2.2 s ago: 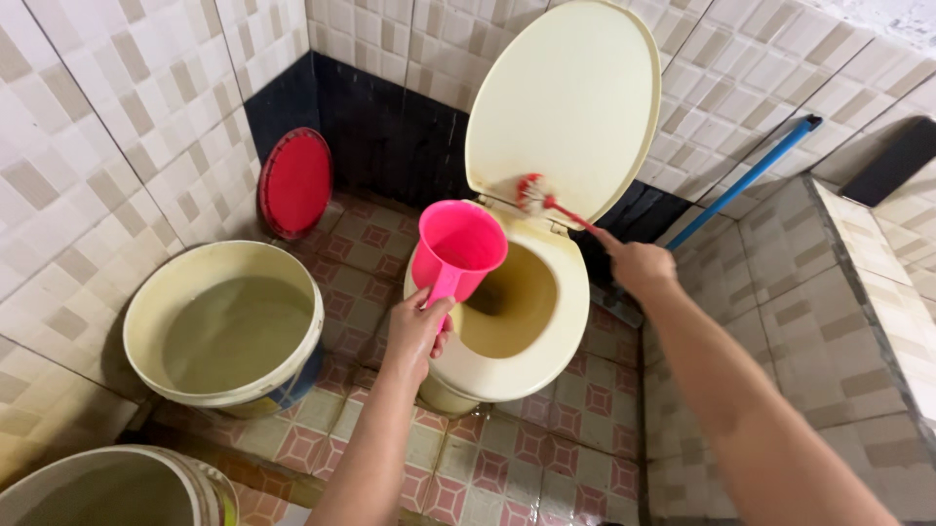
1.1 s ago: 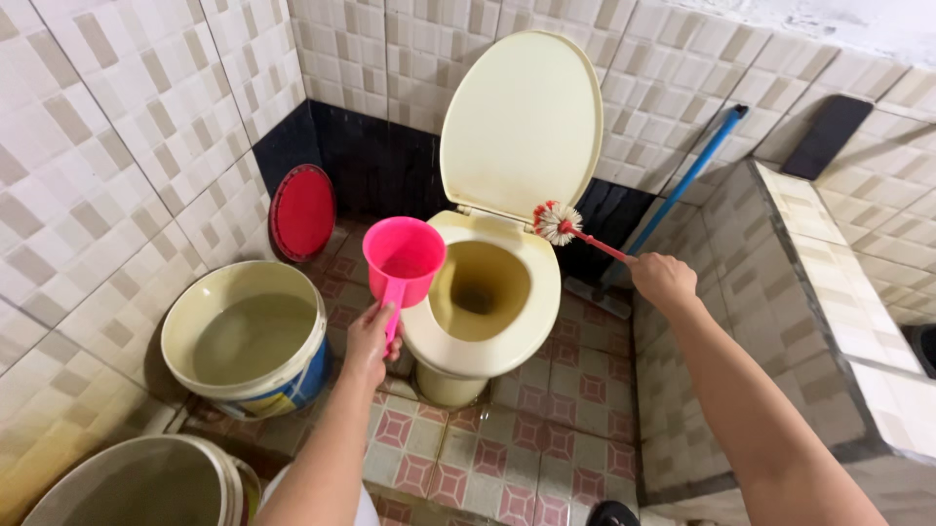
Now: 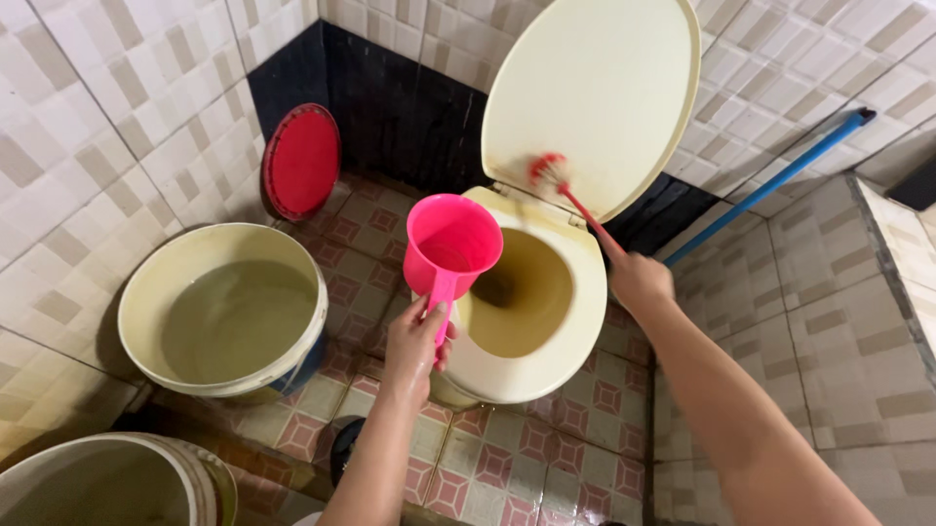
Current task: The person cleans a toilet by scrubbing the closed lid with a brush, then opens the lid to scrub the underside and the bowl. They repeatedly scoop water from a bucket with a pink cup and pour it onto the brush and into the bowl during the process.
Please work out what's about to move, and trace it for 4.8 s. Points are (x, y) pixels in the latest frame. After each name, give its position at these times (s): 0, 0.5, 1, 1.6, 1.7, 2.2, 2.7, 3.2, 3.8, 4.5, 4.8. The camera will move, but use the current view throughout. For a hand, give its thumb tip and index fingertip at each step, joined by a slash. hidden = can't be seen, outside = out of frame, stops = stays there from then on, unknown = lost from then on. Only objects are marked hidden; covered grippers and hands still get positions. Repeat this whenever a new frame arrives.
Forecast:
pink plastic cup with handle: (450, 248) (438, 253) (438, 243) (431, 247) (433, 245) (435, 250) (435, 245) (430, 244) (436, 247) (430, 245) (410, 229)
red toilet brush with white bristles: (566, 191) (567, 198) (511, 166) (617, 214) (595, 204) (531, 175) (582, 199) (559, 181) (540, 165) (609, 202) (513, 149)
left hand: (443, 304)/(449, 292) (429, 301)/(436, 292) (431, 296)/(439, 286) (423, 292)/(432, 286) (426, 294)/(434, 285) (428, 295)/(437, 292) (429, 293)/(437, 286) (423, 292)/(432, 287) (427, 294)/(436, 288) (421, 291)/(429, 285) (406, 283)/(415, 275)
right hand: (625, 273)/(609, 228) (634, 268)/(613, 224) (572, 226)/(552, 191) (688, 284)/(662, 239) (668, 275)/(644, 229) (598, 240)/(578, 202) (658, 269)/(636, 222) (628, 248)/(607, 208) (605, 233)/(584, 191) (678, 272)/(654, 226) (571, 213)/(553, 175)

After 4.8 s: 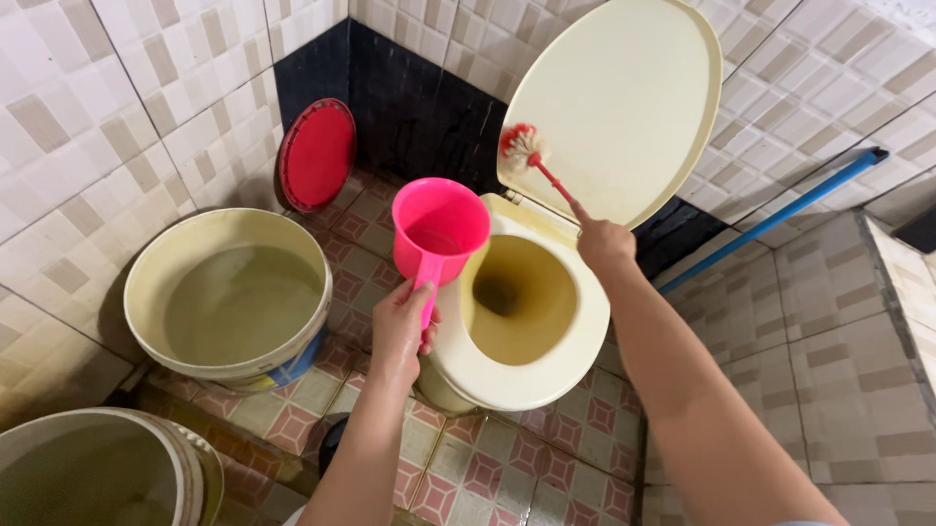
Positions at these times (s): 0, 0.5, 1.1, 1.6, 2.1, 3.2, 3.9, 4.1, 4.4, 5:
pink plastic cup with handle: (437, 232) (406, 233) (418, 230) (420, 232) (427, 237) (429, 239) (433, 240) (436, 240) (438, 242) (429, 237)
red toilet brush with white bristles: (540, 165) (651, 229) (541, 159) (625, 211) (573, 173) (620, 204) (549, 152) (599, 185) (661, 229) (531, 182)
left hand: (427, 285)/(436, 279) (406, 276)/(415, 282) (417, 279)/(425, 285) (418, 279)/(428, 285) (421, 283)/(429, 289) (425, 286)/(432, 292) (428, 287)/(436, 287) stops
right hand: (591, 234)/(576, 195) (717, 300)/(694, 258) (603, 232)/(585, 189) (694, 289)/(674, 244) (634, 245)/(619, 203) (685, 280)/(668, 238) (599, 219)/(588, 183) (668, 263)/(653, 216) (737, 297)/(706, 259) (596, 241)/(574, 207)

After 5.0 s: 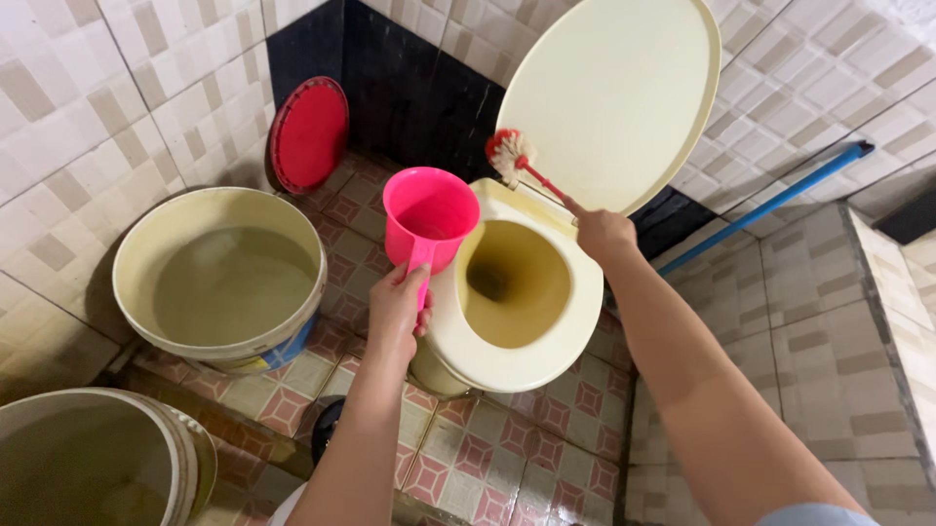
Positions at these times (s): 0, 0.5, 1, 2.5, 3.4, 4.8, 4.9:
pink plastic cup with handle: (429, 221) (424, 226) (424, 225) (411, 225) (250, 243) (495, 40) (519, 46)
red toilet brush with white bristles: (528, 168) (637, 230) (534, 177) (626, 222) (595, 212) (617, 192) (611, 200)
left hand: (427, 269)/(433, 268) (423, 270)/(431, 273) (418, 272)/(426, 270) (411, 269)/(421, 269) (285, 278)/(276, 282) (504, 47)/(493, 61) (517, 35)/(513, 54)
right hand: (591, 229)/(570, 194) (722, 289)/(686, 249) (596, 245)/(576, 208) (703, 290)/(673, 246) (651, 277)/(640, 243) (649, 267)/(648, 239) (646, 275)/(646, 246)

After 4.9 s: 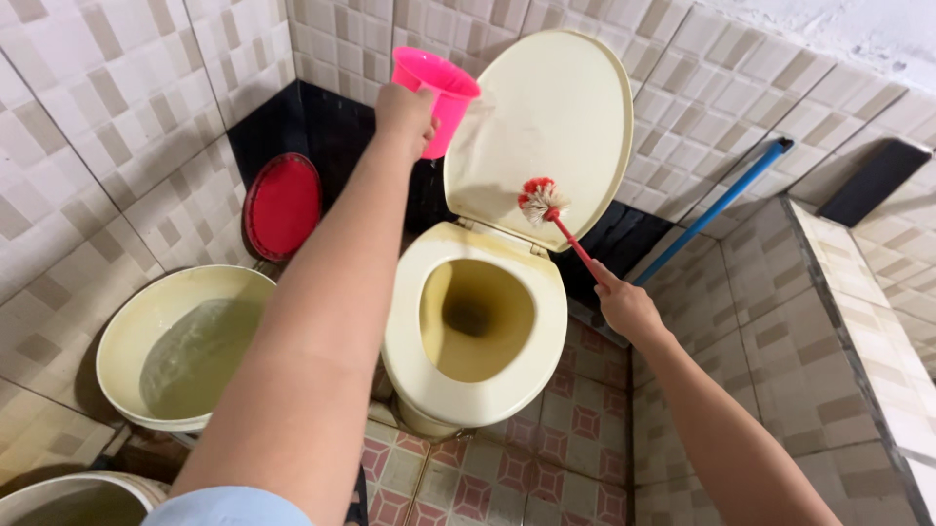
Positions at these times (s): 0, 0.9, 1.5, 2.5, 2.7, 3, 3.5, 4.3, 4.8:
pink plastic cup with handle: (437, 99) (455, 161) (435, 192) (467, 170) (419, 211) (371, 255) (357, 269) (361, 275) (371, 268)
red toilet brush with white bristles: (556, 221) (526, 241) (556, 238) (606, 167) (601, 204) (592, 228) (522, 217) (579, 232) (497, 180)
left hand: (433, 91)/(434, 108) (478, 180)/(471, 179) (437, 163)/(435, 169) (460, 149)/(455, 163) (400, 199)/(398, 219) (342, 257)/(344, 269) (337, 303)/(345, 306) (352, 302)/(361, 307) (364, 299)/(374, 308)
right hand: (601, 286)/(597, 258) (551, 300)/(549, 280) (600, 271)/(588, 257) (639, 214)/(632, 201) (645, 247)/(637, 233) (653, 258)/(635, 243) (586, 277)/(568, 240) (645, 294)/(623, 257) (549, 238)/(537, 206)

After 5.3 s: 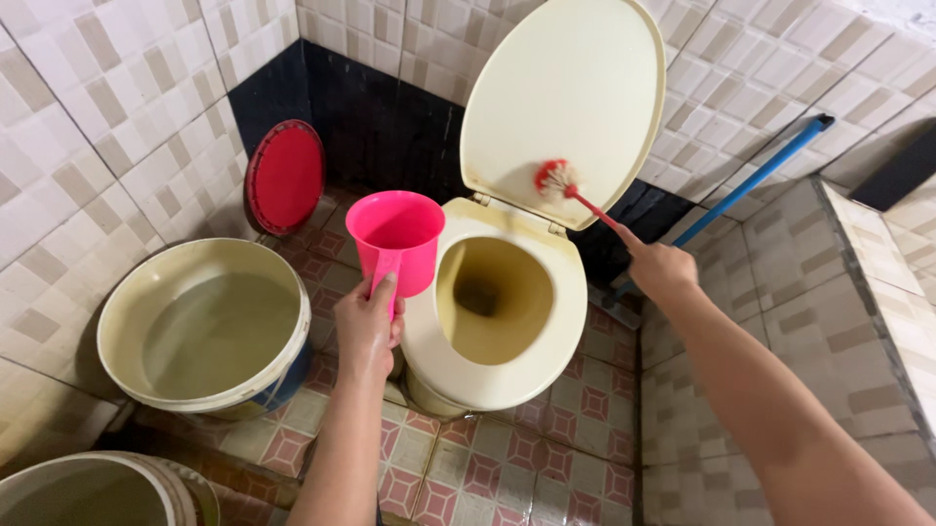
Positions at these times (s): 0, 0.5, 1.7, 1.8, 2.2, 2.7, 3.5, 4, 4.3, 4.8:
red toilet brush with white bristles: (576, 196) (555, 180) (603, 220) (589, 215) (507, 185) (569, 211) (600, 220) (547, 172) (623, 209) (519, 143)
right hand: (646, 264)/(625, 221) (618, 251)/(603, 211) (676, 281)/(648, 241) (665, 278)/(637, 235) (581, 241)/(557, 207) (644, 273)/(623, 230) (679, 282)/(649, 243) (614, 237)/(595, 198) (691, 274)/(668, 234) (575, 206)/(563, 169)

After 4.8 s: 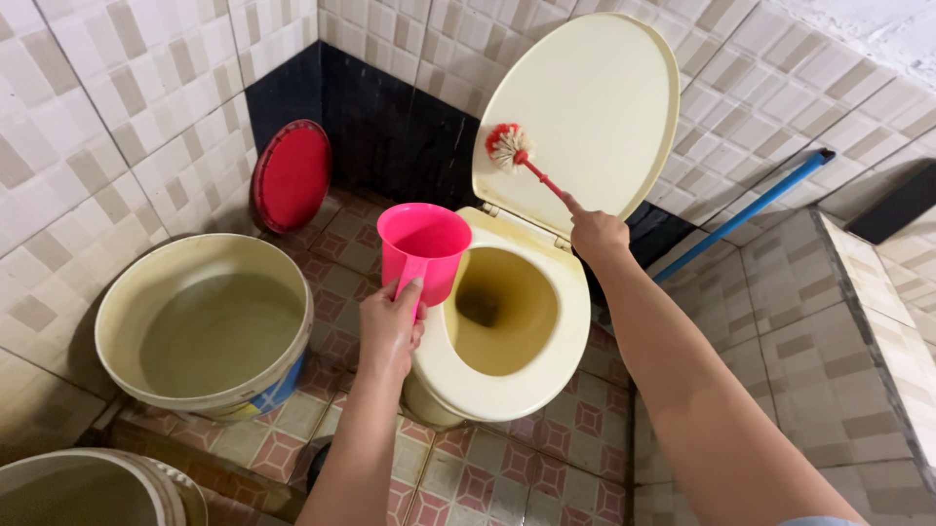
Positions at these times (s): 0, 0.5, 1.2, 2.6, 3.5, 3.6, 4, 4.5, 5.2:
pink plastic cup with handle: (423, 253) (432, 255) (431, 251) (467, 262) (484, 255) stops
red toilet brush with white bristles: (526, 162) (614, 221) (607, 204) (638, 123) (630, 115) (614, 154) (576, 227) (604, 213) (632, 183)
left hand: (417, 282)/(426, 287) (425, 281)/(433, 291) (427, 281)/(433, 289) (457, 291)/(460, 294) (472, 290)/(475, 292) (473, 290)/(476, 295) stops
right hand: (579, 226)/(568, 190) (678, 292)/(660, 250) (659, 277)/(650, 241) (637, 210)/(647, 181) (620, 202)/(630, 175) (600, 235)/(612, 206) (577, 302)/(586, 279) (595, 288)/(608, 260) (618, 256)/(633, 231)

